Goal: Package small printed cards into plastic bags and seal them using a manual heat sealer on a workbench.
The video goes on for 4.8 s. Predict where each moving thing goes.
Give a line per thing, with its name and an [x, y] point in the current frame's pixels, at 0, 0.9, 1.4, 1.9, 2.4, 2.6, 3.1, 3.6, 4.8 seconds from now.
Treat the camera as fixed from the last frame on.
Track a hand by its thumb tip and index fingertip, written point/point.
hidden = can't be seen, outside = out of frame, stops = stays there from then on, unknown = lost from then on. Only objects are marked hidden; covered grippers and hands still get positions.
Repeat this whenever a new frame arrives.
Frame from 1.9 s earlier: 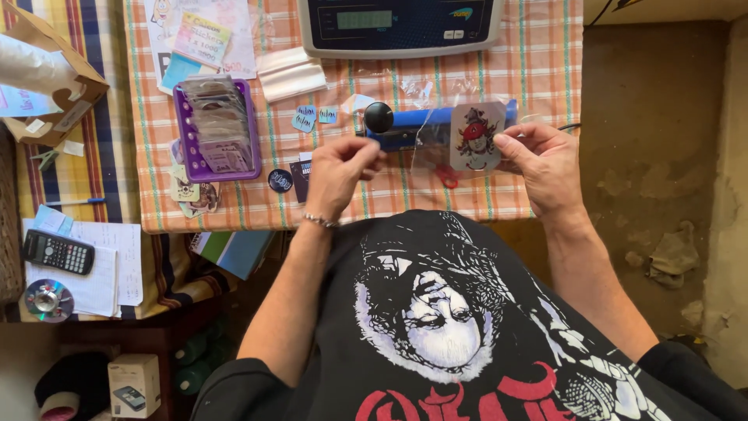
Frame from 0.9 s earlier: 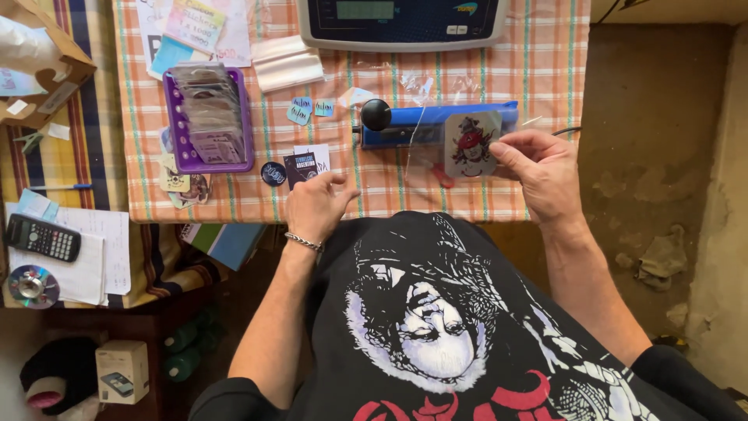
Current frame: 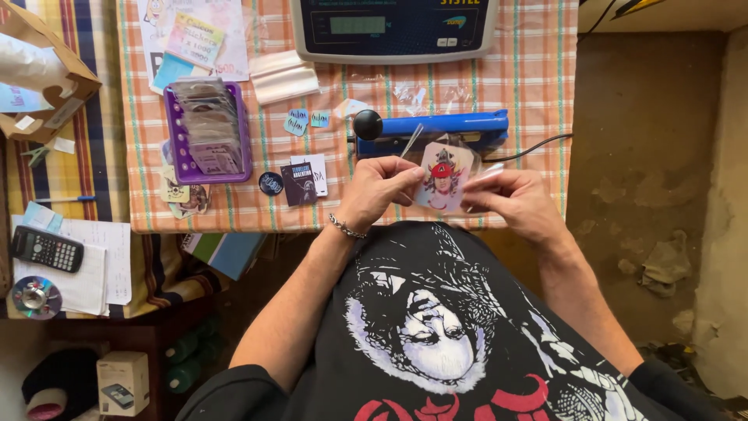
holographic printed card in clear sleeve: [443, 177] [432, 129] [425, 137] [437, 143] [422, 150] [417, 146] [419, 148] [428, 156] [415, 154]
clear plastic bag piece: [477, 181] [482, 165] [478, 171] [494, 167] [481, 157] [478, 152] [470, 147] [422, 195] [427, 211]
left hand: [421, 171]/[421, 171] [449, 181]/[442, 188] [465, 201]/[459, 196] [406, 151]/[401, 143] [421, 164]/[416, 172] [416, 159]/[413, 165] [420, 160]/[416, 169] [425, 170]/[423, 181] [398, 186]/[398, 191]
right hand: [464, 199]/[467, 188] [452, 185]/[455, 147] [443, 188]/[443, 140] [471, 171]/[456, 143] [454, 176]/[441, 146] [465, 171]/[453, 159] [475, 166]/[461, 169] [445, 193]/[449, 102] [432, 173]/[430, 168]

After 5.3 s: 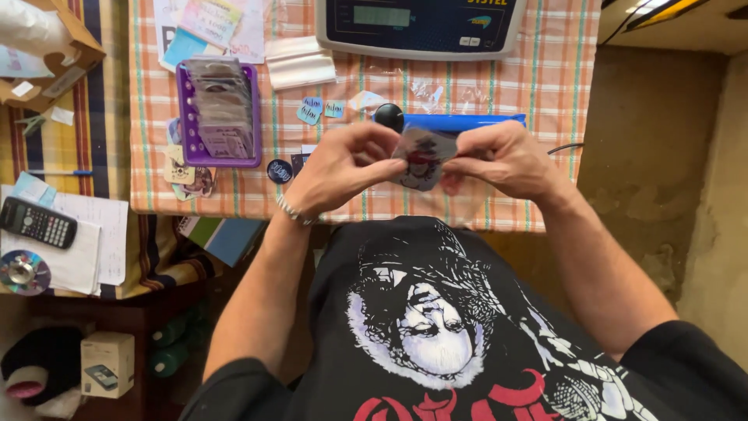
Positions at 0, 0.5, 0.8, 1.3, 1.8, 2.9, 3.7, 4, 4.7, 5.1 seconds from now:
holographic printed card in clear sleeve: [423, 158] [327, 147] [307, 149] [405, 160] [428, 147] [433, 146] [439, 150] [431, 195] [368, 269] [355, 247]
blue heat sealer with black knob: [451, 126] [451, 126] [451, 126] [451, 126] [444, 141] [446, 135] stops
clear plastic bag piece: [460, 187] [384, 135] [316, 83] [417, 93] hidden hidden hidden hidden hidden hidden
left hand: [407, 165]/[403, 147] [315, 147]/[313, 163] [298, 154]/[303, 160] [398, 166]/[402, 181] [421, 155]/[424, 157] [426, 153]/[428, 151] [423, 160]/[427, 160] [421, 209]/[421, 206] [360, 287]/[363, 286] [344, 264]/[349, 264]
right hand: [441, 169]/[448, 174] [387, 100]/[391, 50] [328, 96]/[314, 60] [417, 102]/[408, 78] [391, 125]/[375, 112] [382, 125]/[376, 114] [383, 125]/[375, 114] [381, 126]/[376, 114] [415, 111]/[407, 107] [435, 112]/[435, 113]

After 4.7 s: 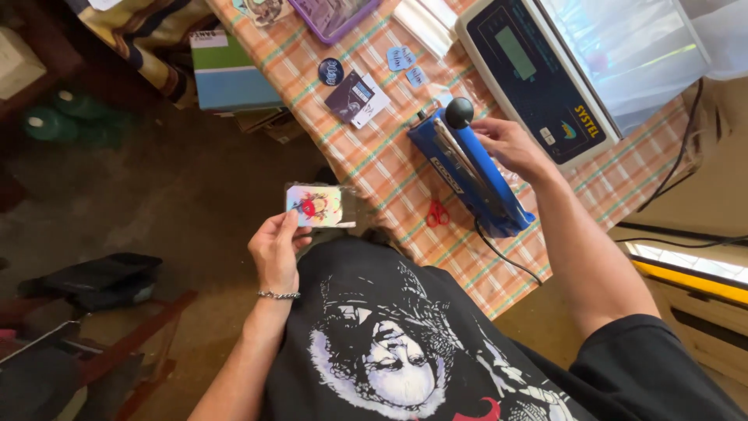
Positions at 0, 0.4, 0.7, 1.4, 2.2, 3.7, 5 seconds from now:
holographic printed card in clear sleeve: [316, 206] [327, 177] [331, 167] [334, 177] [348, 172] [395, 234] [419, 257]
clear plastic bag piece: hidden hidden hidden hidden [493, 135] [472, 252] [457, 294]
left hand: [295, 211]/[296, 215] [306, 179]/[308, 184] [311, 167]/[312, 172] [317, 171]/[317, 174] [334, 163]/[331, 169] [371, 229]/[372, 230] [420, 229]/[424, 228]
right hand: [468, 134]/[464, 127] [478, 152]/[477, 152] [482, 159]/[480, 159] [524, 194]/[517, 189] [486, 165]/[488, 172] [505, 213]/[488, 225] [431, 257]/[440, 273]

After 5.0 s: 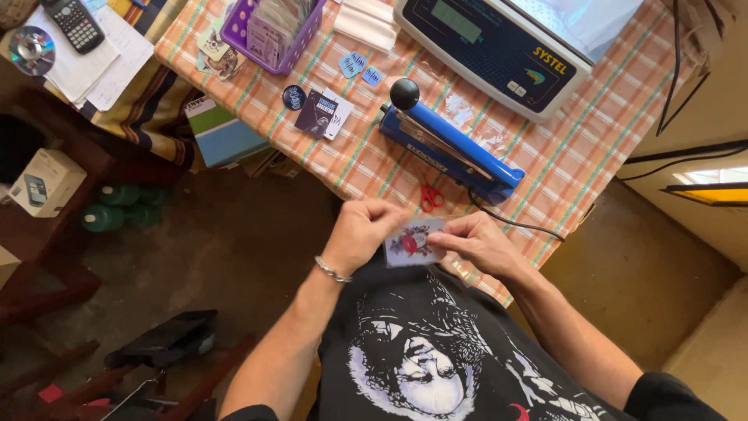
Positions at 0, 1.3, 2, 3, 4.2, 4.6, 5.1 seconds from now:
holographic printed card in clear sleeve: [414, 242] [385, 210] [423, 160] [430, 161] [433, 165] [434, 163] [445, 177]
left hand: [407, 216]/[410, 213] [374, 213]/[369, 220] [418, 166]/[417, 179] [427, 167]/[422, 188] [428, 171]/[430, 187] [419, 166]/[424, 174] [436, 195]/[441, 200]
right hand: [426, 239]/[439, 253] [423, 203]/[422, 203] [401, 102]/[400, 94] [403, 99]/[409, 89] stops

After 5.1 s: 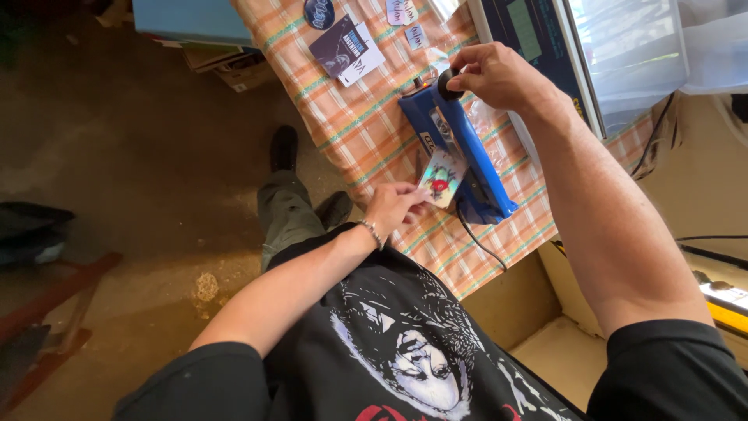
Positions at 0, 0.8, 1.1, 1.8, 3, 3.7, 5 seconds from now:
holographic printed card in clear sleeve: [442, 178] [310, 174] [308, 175] [295, 180] [277, 109] outside outside
clear plastic bag piece: hidden hidden hidden hidden [538, 227] [415, 174] [458, 248]
left hand: [428, 192]/[429, 198] [301, 197]/[305, 201] [299, 196]/[302, 202] [288, 204]/[293, 206] [263, 130]/[256, 130] outside [432, 42]/[444, 24]
right hand: [450, 81]/[451, 76] [478, 124]/[471, 111] [464, 142]/[468, 138] [476, 133]/[469, 113] [558, 197]/[559, 205] [438, 144]/[435, 153] [521, 236]/[483, 193]

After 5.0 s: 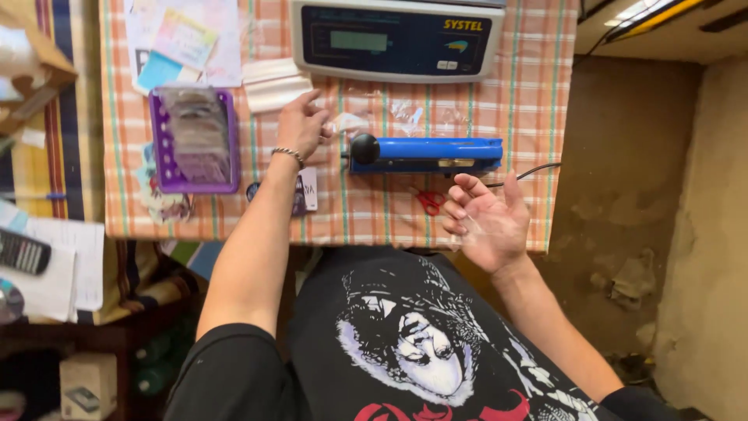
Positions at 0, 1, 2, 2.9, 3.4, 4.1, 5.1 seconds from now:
clear plastic bag piece: [482, 232] [364, 183] [376, 210] [342, 222] [348, 217] [351, 216] [362, 230]
left hand: [325, 112]/[318, 90] [335, 164]/[338, 176] [363, 221]/[362, 222] [329, 231]/[325, 234] [312, 230]/[308, 234] [316, 227]/[312, 232] [352, 239]/[356, 234]
right hand: [515, 174]/[456, 177] [467, 76]/[481, 45] [475, 87]/[445, 90] [416, 219]/[427, 162] [459, 197]/[483, 173] [447, 207]/[446, 208] [375, 227]/[381, 185]

